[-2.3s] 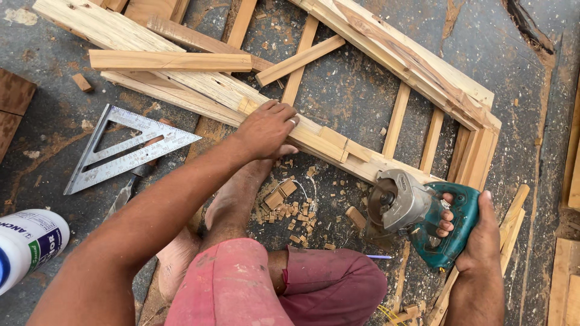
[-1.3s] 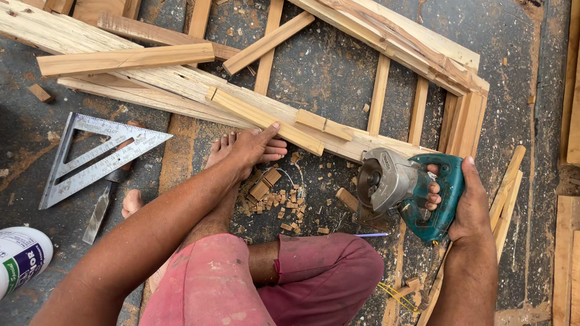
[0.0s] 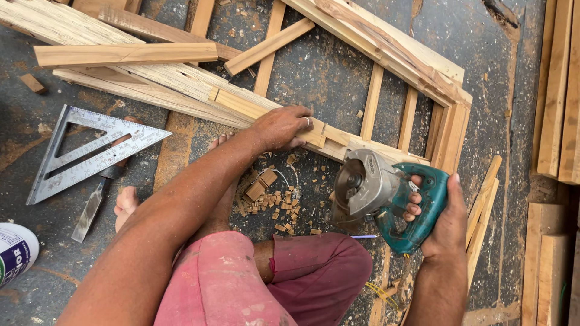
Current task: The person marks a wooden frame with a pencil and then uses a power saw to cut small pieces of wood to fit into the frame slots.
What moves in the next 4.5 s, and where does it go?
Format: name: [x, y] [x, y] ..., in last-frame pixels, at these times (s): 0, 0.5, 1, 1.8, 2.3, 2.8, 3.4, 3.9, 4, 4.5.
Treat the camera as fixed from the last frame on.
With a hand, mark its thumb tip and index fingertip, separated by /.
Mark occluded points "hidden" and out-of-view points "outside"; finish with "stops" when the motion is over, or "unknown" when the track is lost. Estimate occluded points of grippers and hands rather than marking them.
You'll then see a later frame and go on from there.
teal handheld power saw: [390, 197] [362, 181] [356, 181] [356, 178] [358, 172] [360, 168] [362, 162] [363, 159] [364, 157] [375, 130]
right hand: [459, 175]/[416, 180] [428, 162]/[387, 166] [418, 163]/[380, 168] [418, 155]/[380, 161] [420, 152]/[380, 157] [420, 146]/[383, 153] [425, 138]/[386, 148] [424, 134]/[385, 142] [425, 132]/[386, 140] [444, 97]/[401, 111]

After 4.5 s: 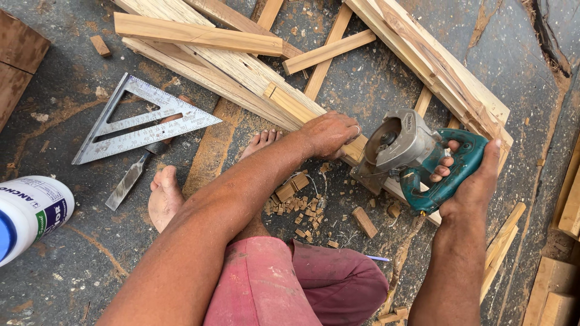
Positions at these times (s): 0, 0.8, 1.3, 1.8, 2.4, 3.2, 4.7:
teal handheld power saw: [422, 159] [449, 233] [444, 237] [447, 238] [452, 234] [451, 235] [424, 214]
pale wooden strip: [313, 120] [319, 125] [312, 73] [339, 73] stops
pale wooden strip: [198, 35] [198, 35] [198, 35] [204, 31] [333, 143] [317, 125] [317, 121]
left hand: [340, 153]/[350, 139] [323, 143]/[329, 113] [316, 91]/[311, 68] [260, 57]/[257, 25] [347, 148]/[348, 137] [339, 142]/[347, 140] [344, 153]/[354, 134]
right hand: [503, 142]/[453, 146] [521, 224]/[475, 221] [516, 221]/[471, 221] [520, 223]/[476, 222] [528, 221]/[481, 221] [525, 221]/[479, 221] [506, 207]/[455, 201]

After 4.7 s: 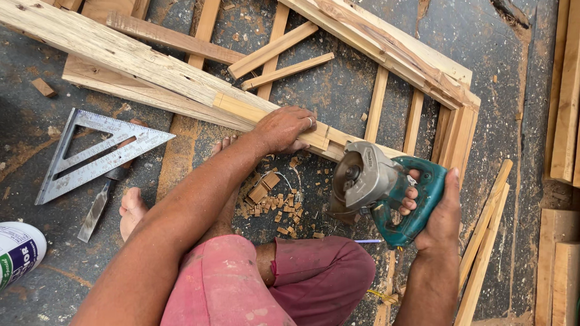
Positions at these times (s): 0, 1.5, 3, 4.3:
teal handheld power saw: [388, 192] [363, 176] [364, 170] [369, 164]
right hand: [460, 170]/[414, 174] [425, 158]/[385, 163] [427, 150]/[387, 156] [433, 139]/[392, 146]

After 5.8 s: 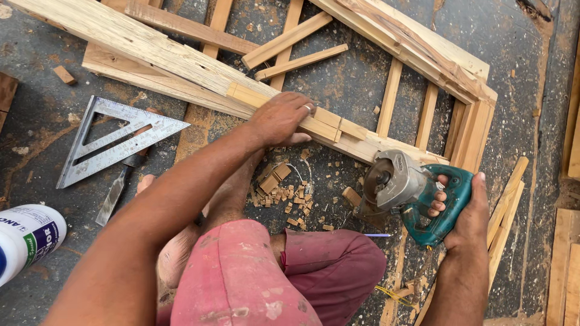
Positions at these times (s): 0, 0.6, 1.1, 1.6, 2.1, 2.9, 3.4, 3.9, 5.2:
teal handheld power saw: [417, 195] [416, 201] [417, 202] [417, 205] [414, 202] [409, 197] [377, 179] [371, 177] [371, 169]
pale wooden strip: [283, 111] [278, 101] [280, 115] [280, 119] [278, 121] [280, 116] stops
left hand: [306, 142]/[308, 112] [288, 103]/[283, 109] [282, 119]/[279, 131] [292, 142]/[293, 119] [292, 141]/[292, 120] [314, 143]/[323, 124] [312, 143]/[322, 123] [313, 143]/[326, 116] [313, 141]/[324, 115]
right hand: [485, 173]/[442, 181] [481, 175]/[438, 181] [482, 178]/[439, 183] [483, 179]/[440, 186] [478, 178]/[435, 185] [480, 174]/[435, 179] [444, 159]/[401, 162] [435, 157]/[395, 166] [434, 144]/[394, 152]

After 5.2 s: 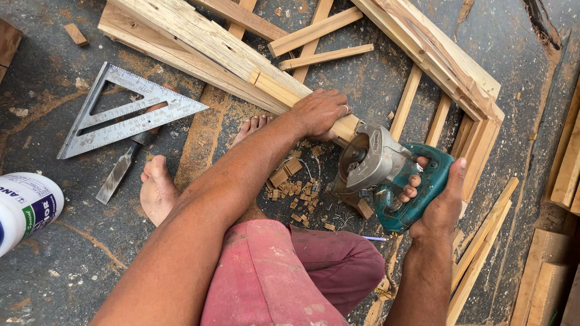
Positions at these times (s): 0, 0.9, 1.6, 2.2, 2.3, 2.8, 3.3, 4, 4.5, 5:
teal handheld power saw: [394, 176] [398, 172] [401, 164] [403, 161] [403, 160] [417, 141] [434, 177] [418, 206] [414, 210] [421, 208]
pale wooden strip: [300, 104] [301, 105] [301, 104] [301, 103] [302, 102] [305, 102] [309, 103] [305, 98] [275, 62] [318, 37]
reddish-brown wooden strip: [236, 14] [236, 14] [236, 14] [236, 14] [236, 14] [236, 14] [236, 14] [236, 14] [236, 14] outside
left hand: [332, 138]/[348, 113] [332, 136]/[348, 113] [331, 136]/[350, 113] [331, 135]/[350, 112] [331, 136]/[349, 112] [333, 136]/[351, 113] [332, 135]/[353, 111] [327, 135]/[347, 102] [249, 80]/[246, 55] [250, 2]/outside
right hand: [467, 161]/[420, 162] [471, 158]/[423, 159] [475, 150]/[428, 155] [477, 144]/[429, 148] [478, 142]/[430, 146] [499, 116]/[446, 124] [519, 162]/[465, 164] [485, 192]/[442, 191] [483, 195]/[439, 193] [490, 194]/[447, 193]

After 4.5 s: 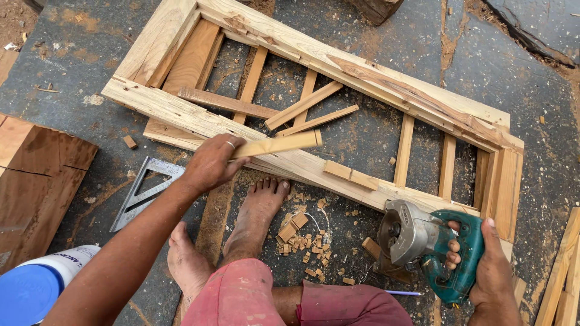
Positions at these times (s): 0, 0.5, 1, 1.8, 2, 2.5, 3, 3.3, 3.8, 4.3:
teal handheld power saw: [430, 246] [438, 244] [433, 244] [432, 244] [433, 244] [434, 241] [414, 237] [390, 225] [384, 222] [382, 219]
pale wooden strip: [269, 146] [300, 118] stops
reddish-brown wooden strip: [229, 104] [229, 101] [254, 116] [300, 176] [300, 176] [299, 173] [297, 169] stops
left hand: [252, 164]/[247, 146] [247, 108]/[248, 93] [245, 127]/[245, 108] [302, 183]/[307, 171] [305, 185]/[311, 170] [331, 190]/[336, 176] stops
right hand: [490, 218]/[451, 224] [499, 216]/[460, 223] [492, 215]/[453, 222] [493, 216]/[454, 223] [493, 215]/[454, 222] [496, 214]/[455, 221] [486, 221]/[440, 222] [452, 207]/[412, 211] [442, 207]/[405, 209] [438, 200]/[401, 204]

